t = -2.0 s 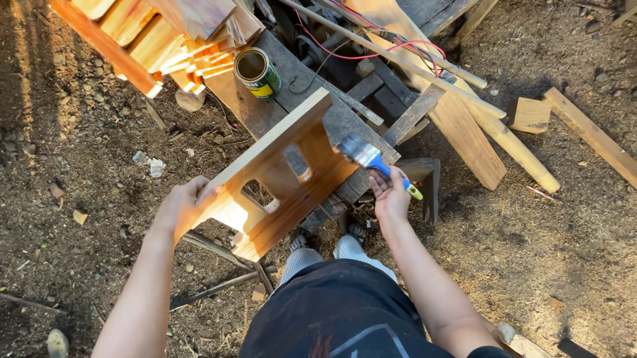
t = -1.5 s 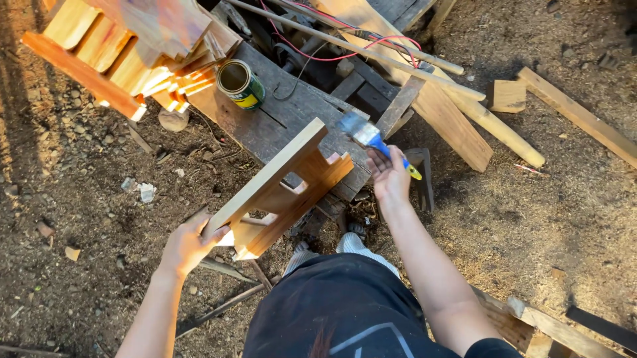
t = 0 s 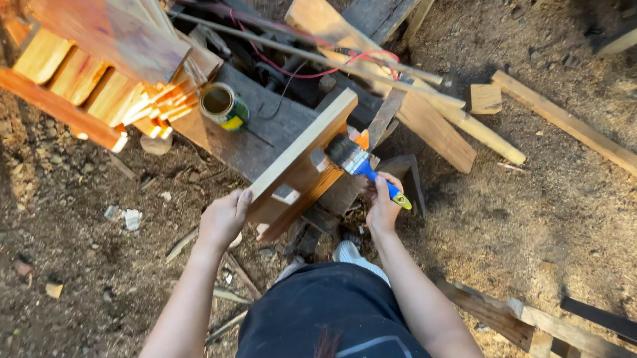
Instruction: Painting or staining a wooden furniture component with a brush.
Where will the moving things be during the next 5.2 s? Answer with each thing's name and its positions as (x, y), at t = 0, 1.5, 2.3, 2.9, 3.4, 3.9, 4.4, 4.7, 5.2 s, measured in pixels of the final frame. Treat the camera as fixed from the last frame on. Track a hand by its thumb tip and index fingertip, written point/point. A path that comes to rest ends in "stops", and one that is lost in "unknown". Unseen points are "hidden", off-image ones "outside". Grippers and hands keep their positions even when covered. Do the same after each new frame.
blue-handled paintbrush: (364, 169) (343, 168) (351, 169) (356, 171) (355, 170) (360, 172) (345, 176) (351, 173) (355, 182)
left hand: (249, 189)/(247, 196) (246, 180)/(243, 193) (235, 197)/(235, 206) (237, 197)/(235, 203) (236, 197)/(236, 209) (235, 197)/(236, 208) (237, 198)/(240, 210) (240, 198)/(240, 209) (231, 187)/(232, 199)
right hand: (381, 177)/(382, 173) (348, 186)/(349, 176) (365, 174)/(363, 170) (367, 177)/(368, 172) (370, 171)/(369, 167) (376, 172)/(374, 171) (348, 189)/(350, 182) (353, 184)/(354, 178) (381, 191)/(379, 186)

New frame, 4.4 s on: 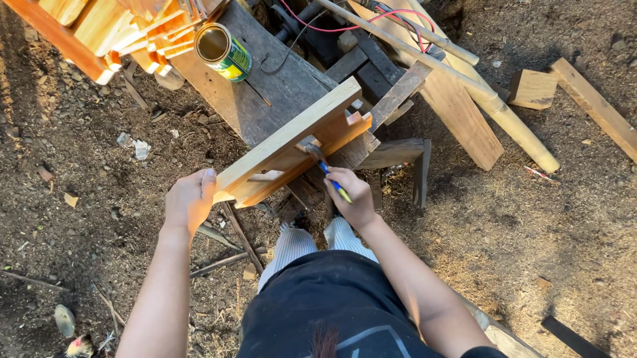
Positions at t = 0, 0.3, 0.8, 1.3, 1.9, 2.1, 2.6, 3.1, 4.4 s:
slatted wooden furniture panel: (291, 152) (290, 154) (281, 146) (277, 143) (279, 139) (281, 138) (279, 133) (277, 136) (271, 116)
blue-handled paintbrush: (325, 169) (332, 167) (338, 176) (306, 180) (311, 184) (300, 165) (307, 174) (310, 156) (272, 151)
left hand: (211, 172)/(215, 183) (214, 172)/(216, 182) (207, 159)/(210, 170) (205, 155)/(208, 170) (203, 151)/(208, 164) (206, 151)/(210, 164) (203, 148)/(207, 168) (203, 151)/(209, 168) (203, 146)/(212, 154)
right hand: (327, 183)/(330, 176) (333, 179)/(335, 173) (363, 191)/(362, 185) (314, 194)/(317, 190) (318, 193)/(321, 191) (303, 172)/(309, 168) (313, 181)/(317, 178) (317, 160)/(321, 158) (283, 169)/(289, 164)

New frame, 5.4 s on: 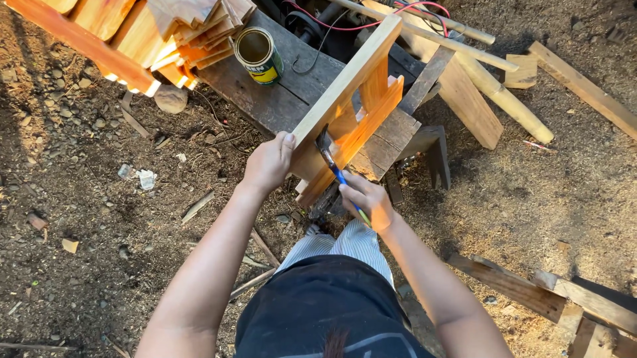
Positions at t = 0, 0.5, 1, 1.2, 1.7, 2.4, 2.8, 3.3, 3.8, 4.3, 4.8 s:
blue-handled paintbrush: (338, 174) (353, 164) (374, 160) (339, 176) (344, 163) (347, 159) (355, 157) (353, 150) (330, 161) (379, 125) (382, 108)
right hand: (345, 195)/(341, 183) (357, 184)/(355, 168) (365, 186)/(366, 184) (342, 196)/(340, 188) (342, 186)/(341, 181) (358, 177)/(350, 171) (362, 165)/(357, 159) (357, 160)/(354, 156) (334, 181)/(329, 175) (380, 138)/(379, 132) (382, 115)/(380, 111)

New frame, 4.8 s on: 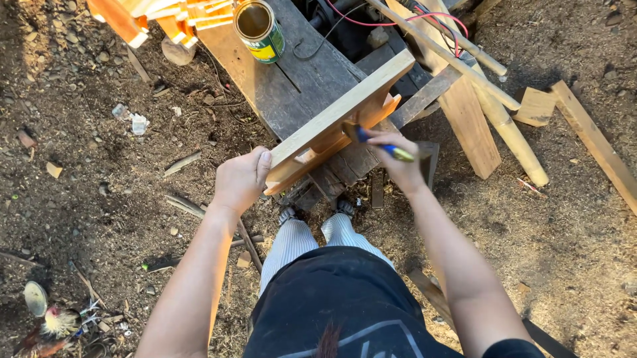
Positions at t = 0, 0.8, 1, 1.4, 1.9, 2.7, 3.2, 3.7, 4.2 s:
slatted wooden furniture panel: (333, 127) (332, 131) (329, 132) (331, 131) (327, 135) (324, 139) stops
blue-handled paintbrush: (372, 140) (371, 145) (374, 147) (373, 146) (377, 156) (369, 151) (437, 113) (415, 112) (442, 80)
left hand: (269, 153)/(266, 160) (266, 155)/(263, 164) (262, 152)/(258, 161) (263, 154)/(257, 162) (259, 155)/(252, 161) (253, 153)/(250, 166) stops
right hand: (371, 147)/(370, 143) (369, 155)/(369, 149) (376, 154)/(374, 146) (376, 154)/(372, 146) (395, 163)/(391, 159) (379, 163)/(380, 157) (442, 129)/(439, 124) (424, 127)/(420, 126) (460, 89)/(452, 89)

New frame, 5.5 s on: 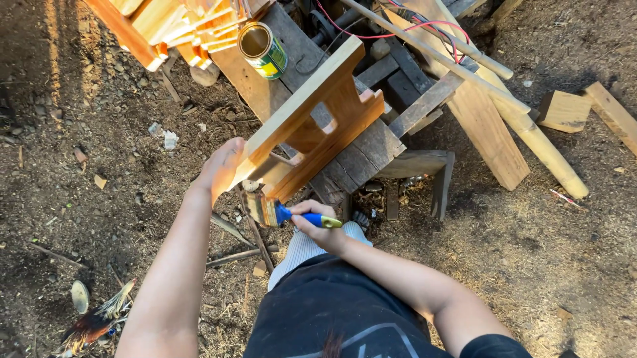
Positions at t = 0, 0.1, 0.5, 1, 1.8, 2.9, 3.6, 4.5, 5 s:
slatted wooden furniture panel: (307, 127) (308, 127) (309, 126) (319, 126) (320, 120) (317, 120) (316, 121) (321, 115) (310, 117)
blue-handled paintbrush: (289, 214) (293, 216) (333, 170) (287, 193) (271, 219) (302, 178) (296, 191) (316, 171) (331, 186)
left hand: (242, 141)/(247, 149) (249, 143)/(250, 148) (262, 136)/(267, 140) (269, 135)/(269, 143) (266, 117)/(281, 129) (264, 112)/(283, 126) (266, 115)/(280, 123) (273, 124)/(273, 134) (267, 133)/(274, 119)
right hand: (297, 216)/(295, 213) (300, 221)/(297, 217) (333, 195)/(334, 188) (294, 208)/(299, 202) (285, 224)/(289, 220) (313, 186)/(318, 189) (302, 196)/(303, 197) (322, 190)/(318, 184) (330, 187)/(328, 179)

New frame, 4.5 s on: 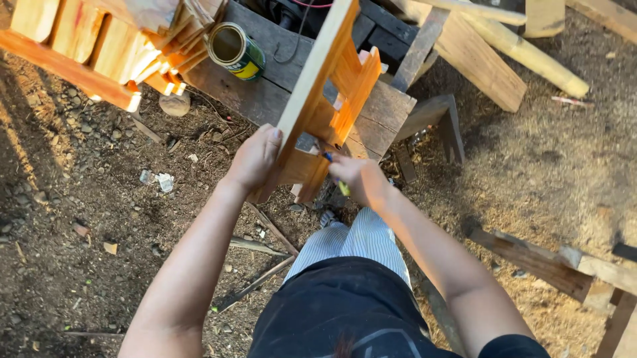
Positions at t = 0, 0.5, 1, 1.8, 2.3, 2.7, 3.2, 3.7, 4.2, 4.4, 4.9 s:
slatted wooden furniture panel: (321, 104) (312, 109) (300, 117) (297, 138) (297, 142) (296, 143) (292, 159) (303, 164) (299, 164) (296, 161) (288, 160)
blue-handled paintbrush: (330, 162) (349, 172) (351, 128) (378, 64) (393, 65) (416, 120) (436, 112) (390, 95) (238, 140) (235, 144) (230, 175)
left hand: (278, 129)/(278, 139) (274, 140)/(275, 123) (271, 132)/(267, 126) (254, 196)/(246, 188) (239, 226)/(238, 216) (252, 227)/(242, 217) (242, 238)/(250, 234) (240, 227)/(255, 221) (231, 225)/(254, 215) (231, 227)/(255, 216) (221, 228)/(249, 217)
right hand: (342, 178)/(336, 174) (348, 173)/(344, 166) (354, 139)/(353, 134) (379, 69)/(376, 64) (392, 66)/(391, 60) (420, 107)/(418, 103) (445, 104)/(444, 100) (399, 84)/(401, 84) (239, 139)/(240, 132) (235, 144)/(237, 141) (227, 170)/(231, 169)

